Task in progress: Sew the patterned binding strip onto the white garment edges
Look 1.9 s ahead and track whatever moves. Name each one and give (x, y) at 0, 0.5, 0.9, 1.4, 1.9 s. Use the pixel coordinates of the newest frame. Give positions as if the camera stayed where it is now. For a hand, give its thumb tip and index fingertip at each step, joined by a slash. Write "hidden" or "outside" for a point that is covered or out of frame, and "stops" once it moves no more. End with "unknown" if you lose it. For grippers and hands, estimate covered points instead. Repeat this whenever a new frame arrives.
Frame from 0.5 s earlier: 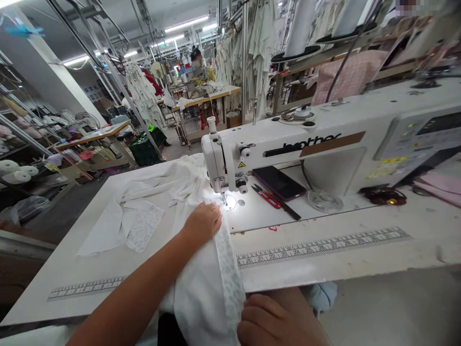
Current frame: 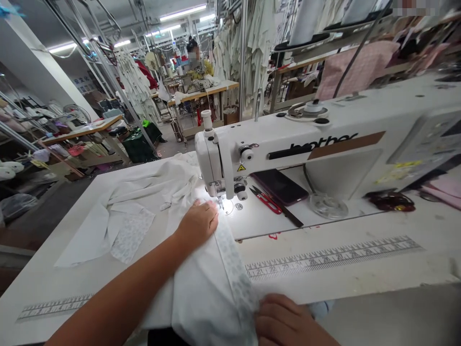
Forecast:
white garment with patterned binding: (202, 258) (179, 233) (177, 238) (181, 231) (177, 215)
left hand: (214, 214)/(219, 214) (231, 238)/(226, 219) (239, 280)/(238, 256) (236, 278)/(237, 260) (225, 250)/(229, 238)

